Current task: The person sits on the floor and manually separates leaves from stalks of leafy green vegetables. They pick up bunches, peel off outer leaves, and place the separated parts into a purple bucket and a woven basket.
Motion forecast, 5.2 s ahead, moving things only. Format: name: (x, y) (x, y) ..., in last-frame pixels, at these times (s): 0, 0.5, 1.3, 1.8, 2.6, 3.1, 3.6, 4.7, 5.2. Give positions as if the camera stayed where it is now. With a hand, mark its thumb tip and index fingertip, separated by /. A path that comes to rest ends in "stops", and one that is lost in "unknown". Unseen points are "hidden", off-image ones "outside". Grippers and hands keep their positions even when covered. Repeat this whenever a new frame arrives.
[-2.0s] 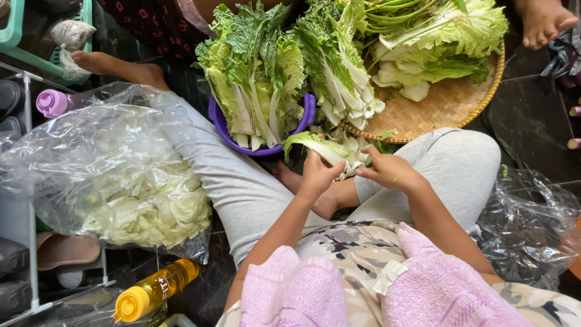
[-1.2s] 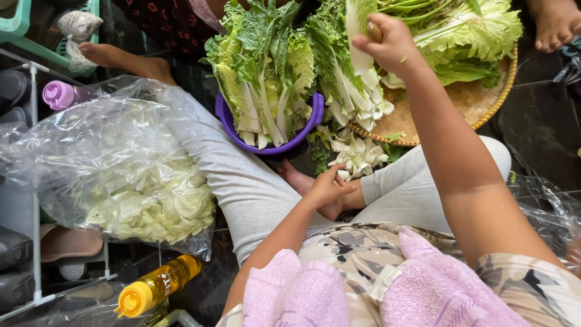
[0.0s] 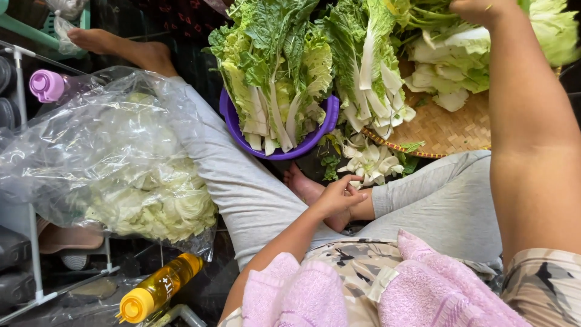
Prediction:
small knife with brown handle: hidden hidden hidden hidden hidden hidden hidden outside (410, 156)
bunch of napa cabbage leaves: (454, 71) (454, 71) (467, 67) (487, 82) (490, 107) (486, 117) stops
long napa cabbage leaf: hidden hidden hidden hidden hidden (490, 86) (575, 47) (489, 102) (360, 198)
large pale frilly cabbage leaf: (527, 32) (515, 36) stops
left hand: (366, 198)/(363, 179) (370, 197)/(366, 181) (367, 196)/(364, 181) (366, 194)/(362, 179) (367, 200)/(362, 181) (365, 199)/(362, 182) (366, 197)/(363, 180) (374, 189)/(370, 165) (379, 160)/(387, 154)
right hand: (452, 15)/(452, 14) (490, 67)/(481, 87) (479, 58)/(474, 64) (488, 84)/(493, 89) (414, 127)/(429, 83) (469, 79)/(463, 68) outside (562, 91)/(568, 91) (393, 154)/(402, 136)

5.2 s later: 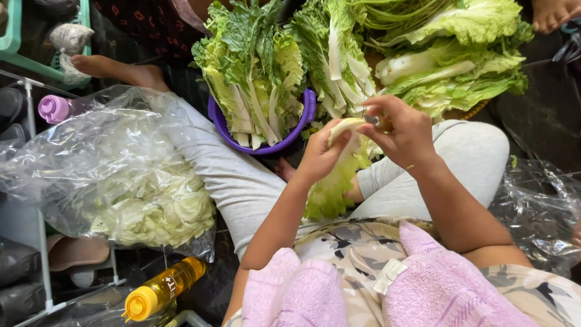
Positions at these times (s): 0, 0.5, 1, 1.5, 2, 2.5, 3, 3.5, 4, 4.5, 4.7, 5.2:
small knife with brown handle: (375, 120) (366, 144) hidden hidden hidden hidden hidden hidden hidden (361, 150) (365, 152) (377, 154)
long napa cabbage leaf: (338, 168) (342, 146) (345, 145) (341, 150) (343, 149) (341, 152) (331, 170) (332, 171) (321, 171) (319, 177) (327, 189) (327, 195)
left hand: (350, 132)/(357, 125) (346, 140)/(347, 130) (346, 143)/(347, 128) (349, 146)/(339, 133) (347, 144)/(343, 135) (341, 142)/(342, 137) (336, 145)/(338, 141) (342, 148)/(343, 143) (331, 143)/(329, 139) (345, 149)/(342, 149) (361, 174)/(358, 169) (358, 172)/(352, 172)
right hand: (360, 121)/(365, 103) (356, 154)/(353, 129) (355, 148)/(356, 138) (358, 149)/(358, 140) (353, 143)/(352, 130) (353, 140)/(351, 126) (352, 145)/(347, 133) (353, 143)/(348, 134) (359, 149)/(350, 128) (361, 157)/(350, 143) (359, 155)/(346, 146) (357, 162)/(358, 157)

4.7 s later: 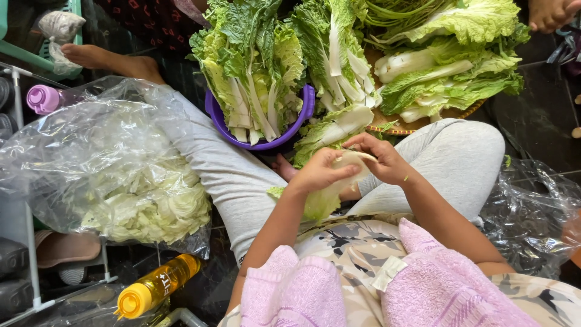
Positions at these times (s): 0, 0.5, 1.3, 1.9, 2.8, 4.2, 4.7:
small knife with brown handle: (365, 150) (377, 153) (407, 119) (354, 140) hidden hidden hidden
long napa cabbage leaf: (327, 186) (327, 193) (332, 139) (315, 118) (287, 111) (316, 133) (324, 140)
left hand: (361, 172)/(358, 167) (358, 170)/(352, 170) (365, 158)/(350, 157) (333, 154)/(333, 145) (290, 123)/(298, 128) (323, 137)/(323, 136) (349, 148)/(340, 153)
right hand: (359, 153)/(346, 144) (357, 160)/(358, 155) (380, 129)/(379, 127) (338, 140)/(340, 133) (332, 166)/(326, 152) (331, 145)/(329, 132) (333, 144)/(338, 123)

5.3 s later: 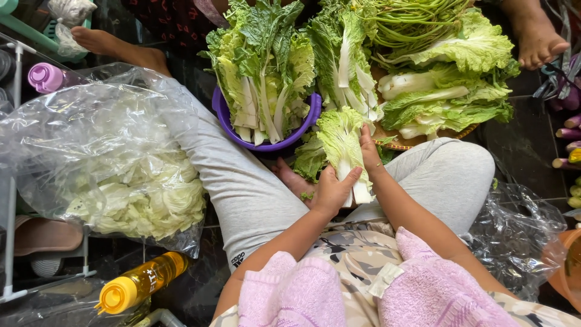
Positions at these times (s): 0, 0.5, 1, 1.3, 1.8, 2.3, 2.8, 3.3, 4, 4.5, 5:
long napa cabbage leaf: (346, 153) (352, 151) (363, 154) (374, 143) (348, 58) (349, 67) stops
broad napa cabbage leaf: (313, 153) (313, 153) (313, 153) (313, 153) (357, 133) (361, 144) (337, 140) (327, 141) (336, 149) (335, 153) (337, 157)
left hand: (362, 168)/(350, 169) (367, 169)/(357, 167) (376, 173)/(367, 169) (388, 155)/(379, 147) (359, 74)/(344, 83) (348, 132)/(348, 132) (339, 137)/(337, 142) (336, 136)/(326, 139) (348, 144)/(341, 151) (342, 143)/(334, 147) (348, 150)/(337, 154)
right hand: (354, 143)/(360, 125) (364, 129)/(376, 112) (381, 119)/(393, 113) (389, 122)/(398, 121) (363, 127)/(374, 123) (368, 139)/(371, 133) (376, 147)/(360, 144) (350, 162)/(348, 145) (354, 154)/(356, 138) (354, 158)/(352, 140) (359, 151)/(355, 139)

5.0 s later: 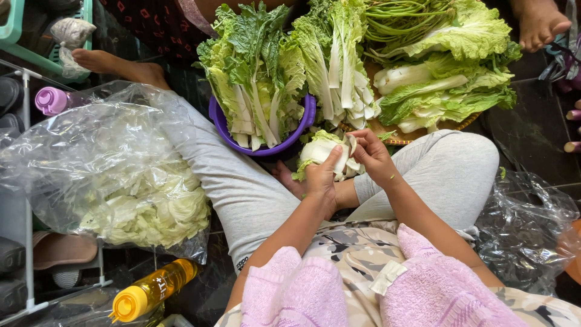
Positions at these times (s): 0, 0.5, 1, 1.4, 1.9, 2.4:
small knife with brown handle: (350, 145) (356, 145) (348, 166) (330, 167) hidden hidden
broad napa cabbage leaf: (322, 153) (314, 151) (317, 150) (296, 131) (308, 136) (318, 145)
left hand: (342, 144)/(333, 149) (328, 144)/(325, 157) (317, 135)/(313, 137) (305, 125)/(299, 122) (315, 123)/(310, 124) (310, 132)/(320, 140)
right hand: (352, 145)/(348, 134) (362, 139)/(356, 133) (353, 161)/(339, 155) (338, 170)/(328, 153) (337, 168)/(334, 150) (337, 169)/(335, 154)

